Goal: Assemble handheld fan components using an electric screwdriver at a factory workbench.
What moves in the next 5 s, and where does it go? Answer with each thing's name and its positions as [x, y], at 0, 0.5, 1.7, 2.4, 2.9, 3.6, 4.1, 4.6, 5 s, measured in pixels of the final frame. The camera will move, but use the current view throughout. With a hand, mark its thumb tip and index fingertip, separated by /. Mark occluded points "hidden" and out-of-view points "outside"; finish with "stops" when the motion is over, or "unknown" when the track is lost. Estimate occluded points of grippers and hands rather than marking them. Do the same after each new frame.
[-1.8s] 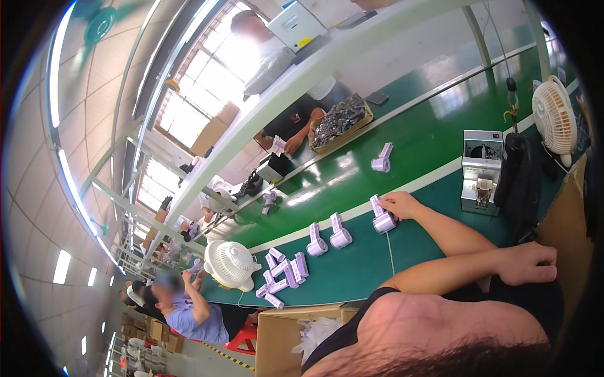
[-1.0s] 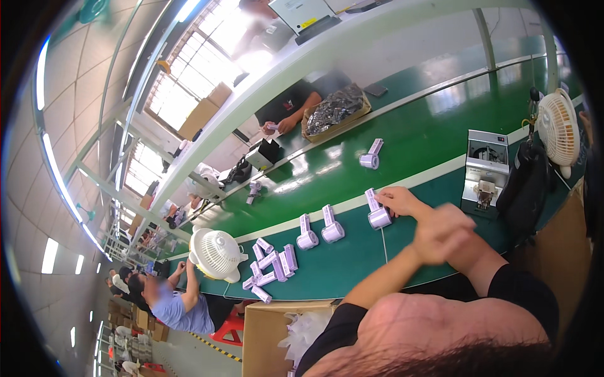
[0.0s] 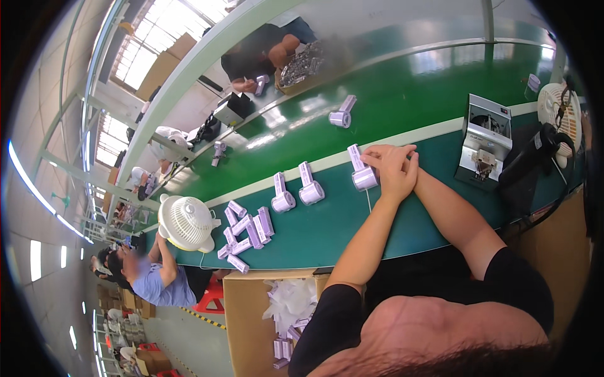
assembled purple handheld fan: [361, 172] [361, 172] [362, 169] [419, 92] [374, 113] stops
handful of purple fan handles: hidden hidden hidden hidden hidden hidden [326, 336] [303, 346] [264, 275]
left hand: [415, 155]/[413, 146] [411, 153]/[408, 145] [314, 184]/[298, 178] [314, 183]/[299, 179] [236, 256]/[229, 254] [325, 338]/[315, 354] [334, 334]/[313, 343] [313, 341]/[308, 349] [279, 285]/[264, 278]
right hand: [361, 159]/[363, 159] [362, 160]/[363, 161] [376, 192]/[359, 164] [404, 115]/[410, 95] [400, 106]/[404, 94] [331, 284]/[306, 273] [340, 300]/[323, 298] stops

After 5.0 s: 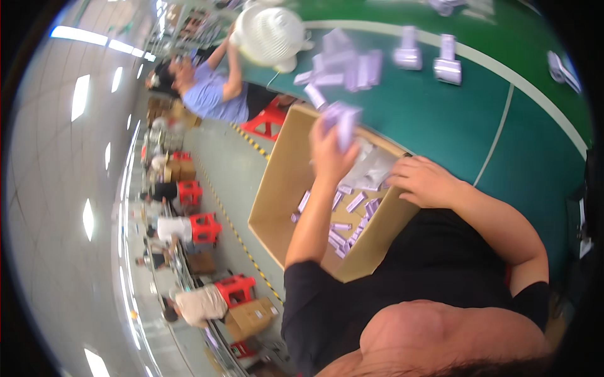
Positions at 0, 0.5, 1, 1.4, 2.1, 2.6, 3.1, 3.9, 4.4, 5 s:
handful of purple fan handles: [342, 123] [374, 84] [374, 84] [374, 84] [374, 84] [374, 84] [374, 84] [374, 84] hidden hidden
handful of purple fan handles: hidden hidden [381, 212] [379, 207] [368, 208] [369, 203] [362, 204] [319, 133] [343, 53] [333, 75]
left hand: [351, 142]/[340, 126] [340, 135]/[327, 131] [382, 218]/[362, 225] [381, 217]/[363, 215] [376, 211]/[365, 206] [374, 211]/[365, 203] [380, 212]/[372, 204] [320, 138]/[315, 125] [344, 50]/[323, 37] [275, 117]/[273, 114]

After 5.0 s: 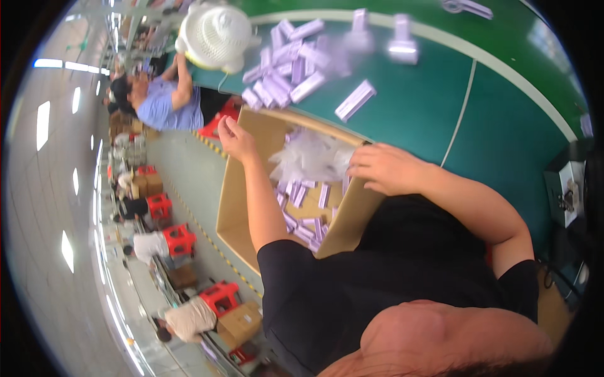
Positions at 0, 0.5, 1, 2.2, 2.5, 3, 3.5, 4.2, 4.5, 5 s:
handful of purple fan handles: hidden [287, 194] [309, 177] [320, 194] [312, 204] [305, 213] [287, 182] [365, 70] [351, 56] hidden
purple fan handle shell: hidden hidden hidden hidden hidden hidden hidden hidden [372, 73] [394, 76]
left hand: [228, 117]/[226, 115] [305, 196]/[279, 195] [326, 160]/[305, 155] [326, 196]/[324, 186] [323, 197]/[321, 188] [319, 199]/[317, 190] [288, 190]/[282, 181] [361, 76]/[372, 58] [364, 76]/[366, 49] [389, 59]/[403, 68]
right hand: [370, 185]/[353, 172] [374, 182]/[356, 170] [374, 182]/[356, 168] [367, 186]/[350, 171] [366, 186]/[349, 173] [365, 186]/[351, 173] [364, 186]/[350, 174] [368, 171]/[356, 162] [498, 32]/[507, 17] [530, 56]/[540, 49]

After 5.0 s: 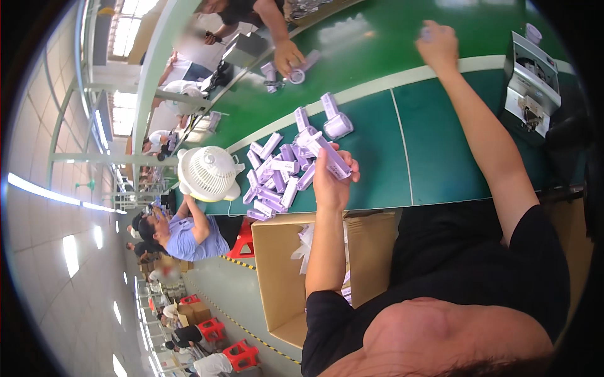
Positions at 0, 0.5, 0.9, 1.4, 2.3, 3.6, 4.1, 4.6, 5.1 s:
purple fan handle shell: [331, 158] [358, 166] [367, 172] [365, 176] [389, 159] [402, 139] [463, 121] [469, 125] [466, 126]
purple fan head with wires: [428, 35] [419, 142] [417, 143] [420, 149] [425, 146] [449, 158] [475, 149] [474, 150] [470, 150]
left hand: [320, 150]/[336, 147] [355, 167]/[352, 148] [372, 194]/[366, 157] [353, 199]/[364, 160] [379, 171]/[391, 147] [379, 129]/[413, 133] [449, 99]/[464, 124] [463, 102]/[475, 132] [460, 105]/[474, 134]
right hand: [421, 37]/[422, 21] [415, 159]/[408, 133] [408, 161]/[406, 152] [408, 153]/[408, 149] [425, 164]/[415, 138] unknown

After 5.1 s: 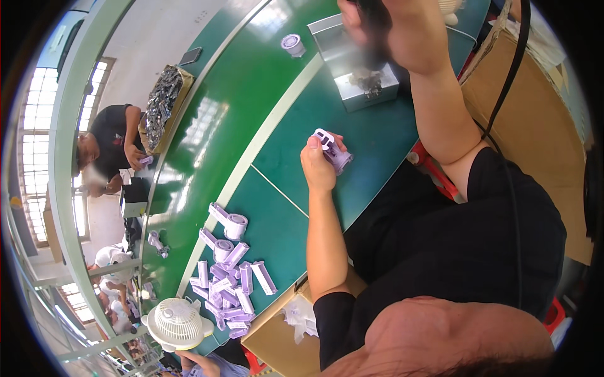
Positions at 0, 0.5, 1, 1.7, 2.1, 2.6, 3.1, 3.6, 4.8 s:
purple fan handle shell: [327, 143] [326, 143] [325, 145] [325, 147] [325, 147] [320, 157] [245, 144] [204, 125] hidden
purple fan head with wires: [341, 161] [340, 160] [339, 162] [339, 162] [339, 161] [337, 166] [275, 147] [226, 127] [203, 149]
purple fan head with wires: [293, 45] [293, 45] [293, 45] [293, 45] [293, 45] [293, 45] [293, 45] [293, 45] [312, 175]
black electric screwdriver: [375, 24] [358, 31] [305, 48] [229, 66] [236, 65] [209, 106] outside [369, 52] [390, 54]
left hand: [308, 133]/[339, 142] [306, 132]/[339, 141] [307, 133]/[337, 139] [306, 135]/[338, 145] [304, 137]/[336, 145] [293, 144]/[304, 132] [216, 150]/[235, 137] [184, 122]/[201, 119] [300, 225]/[280, 217]
right hand: outside outside/[327, 5] unknown

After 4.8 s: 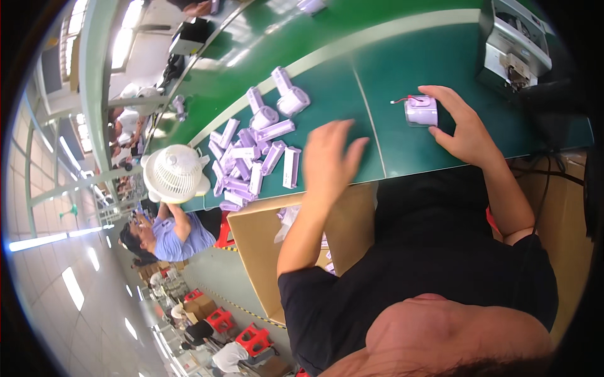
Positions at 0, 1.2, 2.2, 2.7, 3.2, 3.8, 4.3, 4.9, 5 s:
purple fan head with wires: [421, 110] [419, 118] [429, 125] [432, 120] stops
purple fan handle shell: [292, 167] [385, 127] [423, 110] [432, 104] [438, 96] [443, 97] stops
left hand: [362, 144]/[349, 123] [364, 135]/[366, 119] [441, 115]/[407, 106] [435, 97]/[428, 83] [426, 80]/[442, 96] [431, 78]/[443, 99] stops
right hand: [431, 127]/[424, 85] [420, 122]/[418, 118] [548, 103]/[567, 94] unknown

